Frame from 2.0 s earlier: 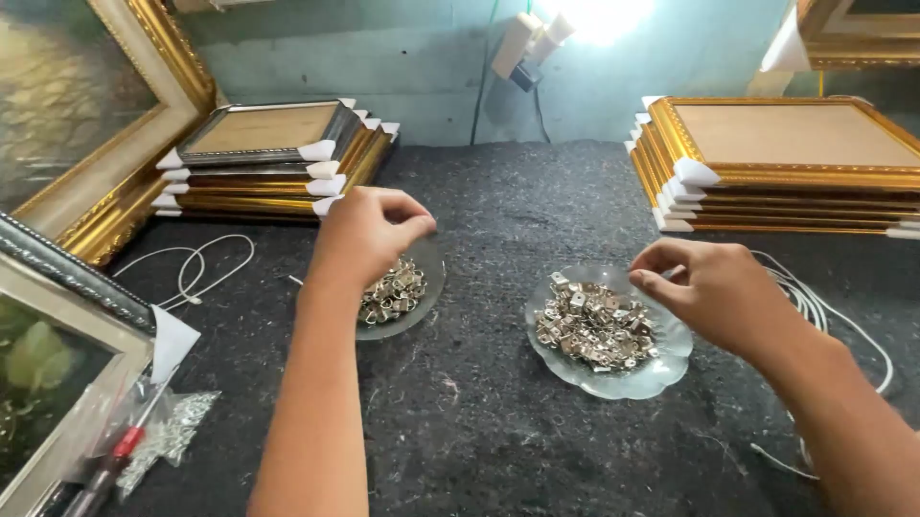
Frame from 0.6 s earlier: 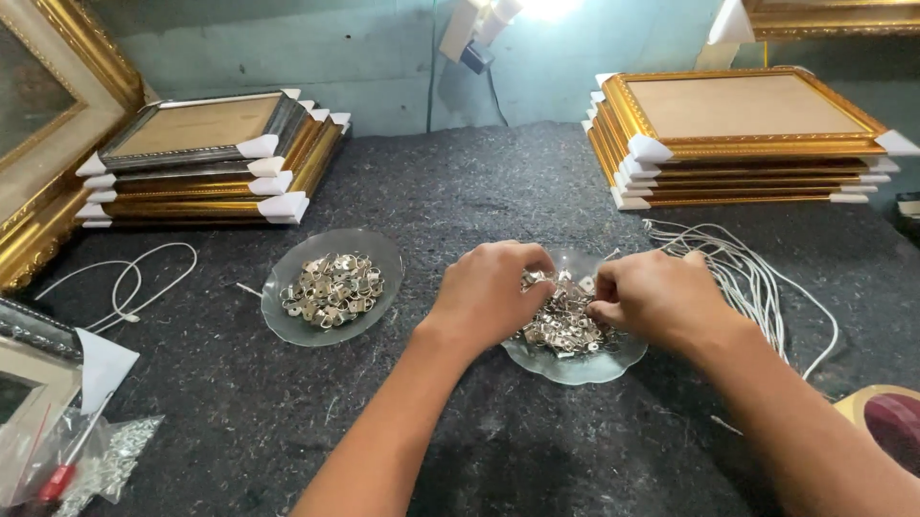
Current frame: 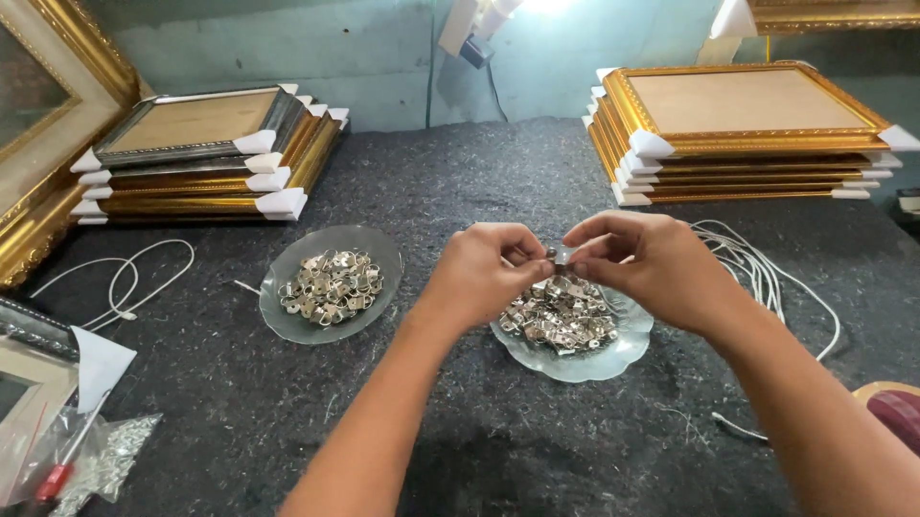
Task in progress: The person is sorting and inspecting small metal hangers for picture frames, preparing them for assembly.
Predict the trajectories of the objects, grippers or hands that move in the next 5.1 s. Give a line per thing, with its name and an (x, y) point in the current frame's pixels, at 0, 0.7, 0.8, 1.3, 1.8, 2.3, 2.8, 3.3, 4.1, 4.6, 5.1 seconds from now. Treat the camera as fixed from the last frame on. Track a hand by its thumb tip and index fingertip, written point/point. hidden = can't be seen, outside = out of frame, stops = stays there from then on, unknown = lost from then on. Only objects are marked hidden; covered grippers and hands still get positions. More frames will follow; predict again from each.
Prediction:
left hand: (541, 272)/(543, 263) (534, 263)/(541, 253) (535, 262)/(543, 252) (527, 258)/(541, 249) (531, 260)/(544, 253) (534, 263)/(542, 255) stops
right hand: (574, 277)/(566, 249) (593, 310)/(597, 306) (582, 314)/(583, 305) (588, 295)/(600, 297) (579, 314)/(590, 315) (579, 308)/(588, 316) (602, 298)/(594, 293) (579, 303)/(591, 312) (575, 313)/(582, 314) (570, 313)/(560, 301) (584, 293)/(583, 290)

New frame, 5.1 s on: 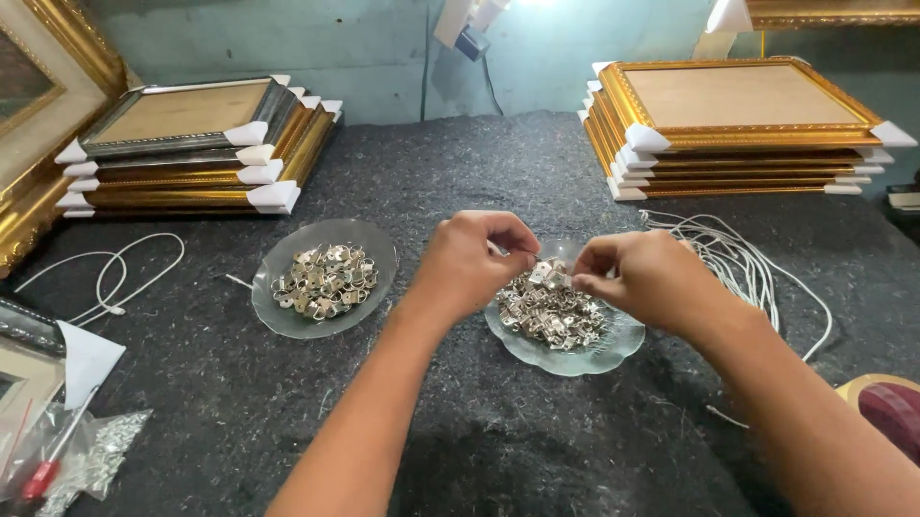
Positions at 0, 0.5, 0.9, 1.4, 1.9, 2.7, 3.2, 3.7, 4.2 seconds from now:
small metal hanger plate: (540, 258) (541, 259) (540, 259) (537, 257) (538, 258) (523, 246) stops
left hand: (532, 263)/(538, 253) (529, 261)/(535, 252) (530, 262)/(538, 252) (528, 262)/(539, 252) (529, 259)/(537, 252) (516, 251)/(522, 239) (514, 258)/(517, 251) stops
right hand: (579, 287)/(578, 285) (573, 300)/(584, 304) (558, 277)/(554, 266) (579, 307)/(587, 305) (548, 327)/(548, 300) (573, 267)/(562, 260) (530, 314)/(525, 274) (564, 281)/(558, 270) (585, 294)/(576, 286)

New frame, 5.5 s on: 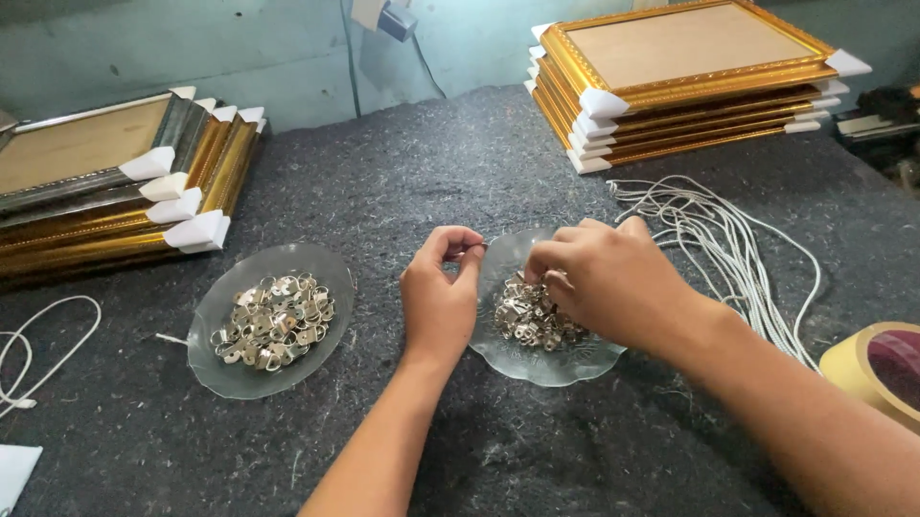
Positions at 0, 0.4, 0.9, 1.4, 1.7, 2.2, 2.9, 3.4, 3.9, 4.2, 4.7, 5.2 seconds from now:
small metal hanger plate: (486, 246) (486, 246) (486, 245) (472, 233) (492, 210) (531, 214) (528, 201) (544, 207) (545, 223) (526, 204) (528, 216) (532, 230)
small metal hanger ring: hidden hidden hidden (535, 266) (550, 201) (545, 204) (543, 206) (541, 223) (543, 227) (514, 215) (525, 221) (529, 232)
left hand: (477, 249)/(479, 245) (478, 248)/(480, 245) (477, 249)/(479, 245) (467, 237)/(471, 233) (471, 211)/(481, 211) (498, 210)/(514, 210) (524, 207)/(510, 200) (535, 229)/(542, 218) (544, 230)/(550, 239) (513, 216)/(518, 234) (518, 228)/(531, 223) (530, 243)/(529, 226)
right hand: (552, 283)/(542, 280) (526, 295)/(520, 288) (567, 274)/(557, 267) (539, 278)/(536, 277) (557, 204)/(546, 186) (553, 202)/(539, 190) (549, 213)/(557, 195) (535, 261)/(534, 164) (554, 212)/(571, 221) (574, 166)/(536, 183) (541, 221)/(541, 217) (545, 241)/(562, 263)

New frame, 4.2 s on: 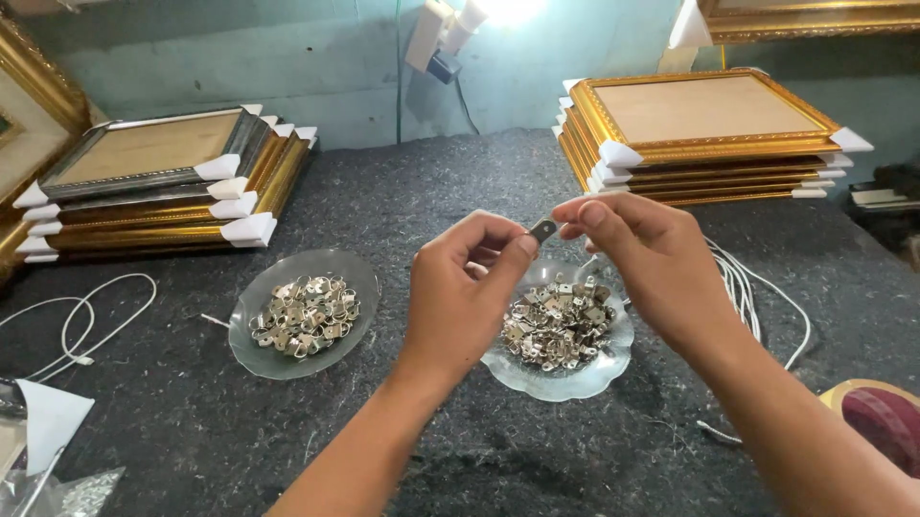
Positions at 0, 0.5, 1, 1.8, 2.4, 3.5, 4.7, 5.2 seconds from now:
small metal hanger plate: (542, 231) (544, 243) (546, 255) (550, 265) (566, 276) (550, 256) hidden hidden
small metal hanger ring: (532, 240) (541, 247) (543, 256) hidden hidden (549, 256) hidden hidden
left hand: (531, 240)/(533, 256) (534, 251)/(545, 249) (543, 265)/(544, 252) (541, 280)/(532, 311) (555, 288)/(545, 322) (544, 266)/(556, 277) (284, 279)/(283, 257) (457, 309)/(423, 278)
right hand: (586, 206)/(554, 216) (554, 248)/(555, 245) (557, 266)/(569, 287) (572, 276)/(558, 298) (574, 274)/(579, 308) (557, 242)/(542, 256) (619, 228)/(585, 265) (617, 265)/(565, 262)

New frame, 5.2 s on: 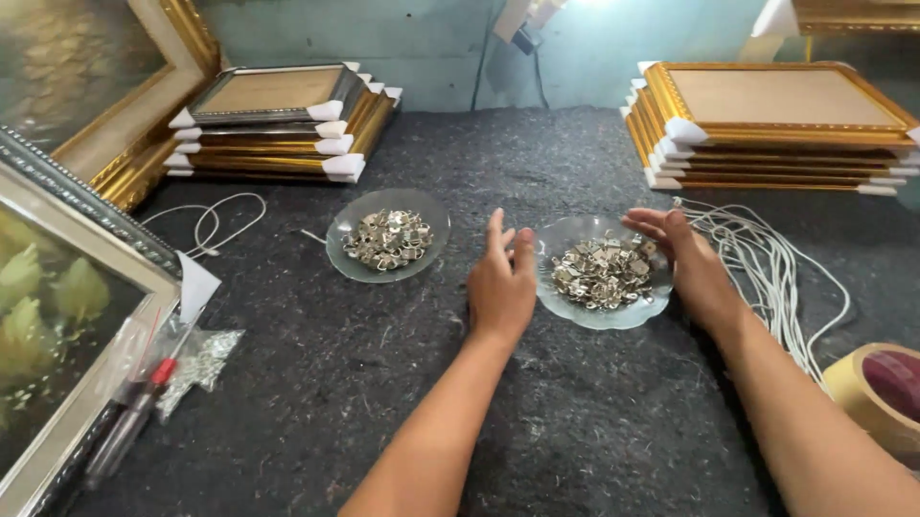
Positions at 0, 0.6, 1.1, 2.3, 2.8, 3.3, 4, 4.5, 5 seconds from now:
small metal hanger plate: hidden hidden hidden hidden hidden hidden hidden (618, 250) (579, 243)
left hand: (529, 235)/(500, 212) (554, 227)/(541, 235) (551, 221)/(543, 236) (573, 230)/(545, 204) (585, 250)/(573, 211) (584, 248)/(579, 221) (579, 254)/(582, 250) (569, 243)/(575, 233) (581, 247)/(577, 241)
right hand: (676, 211)/(627, 212) (677, 195)/(620, 212) (673, 194)/(619, 216) (665, 197)/(619, 224) (637, 275)/(636, 252) (619, 259)/(601, 242) (624, 249)/(608, 237) (626, 252)/(626, 253) (583, 237)/(565, 252)

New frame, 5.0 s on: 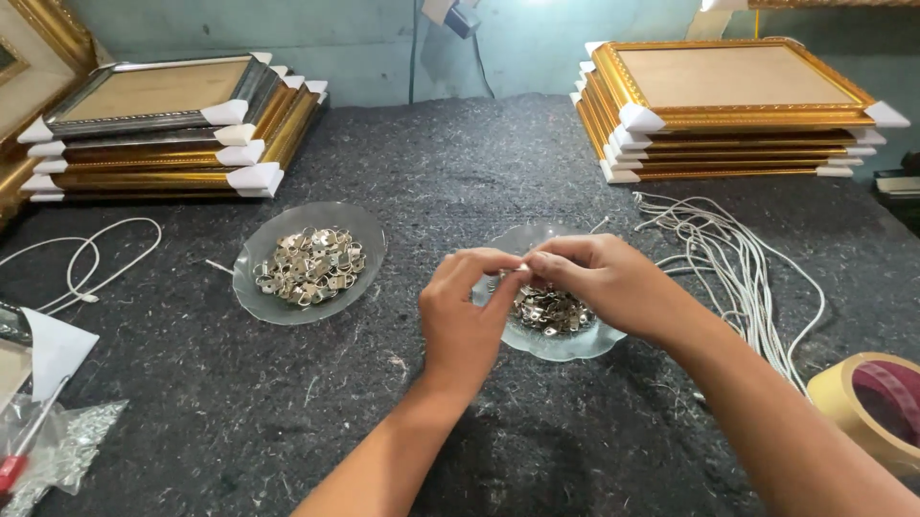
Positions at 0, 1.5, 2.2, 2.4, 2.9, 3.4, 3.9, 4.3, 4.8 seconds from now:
small metal hanger plate: (523, 267) (511, 263) (512, 262) (511, 260) (511, 261) (504, 258) (515, 268) (508, 268) (515, 254)
small metal hanger ring: hidden hidden hidden hidden hidden (537, 258) (525, 264) (515, 269) (510, 265)
left hand: (527, 272)/(521, 267) (495, 259)/(506, 264) (495, 260)/(504, 263) (495, 259)/(506, 264) (494, 259)/(505, 264) (487, 250)/(500, 272) (498, 250)/(503, 289) (492, 254)/(505, 276) (508, 268)/(513, 260)
right hand: (528, 261)/(509, 277) (551, 284)/(550, 266) (551, 277)/(557, 285) (563, 261)/(556, 259) (559, 307)/(571, 308) (543, 268)/(533, 255) (528, 276)/(522, 250) (520, 274)/(517, 262) (509, 283)/(516, 230)

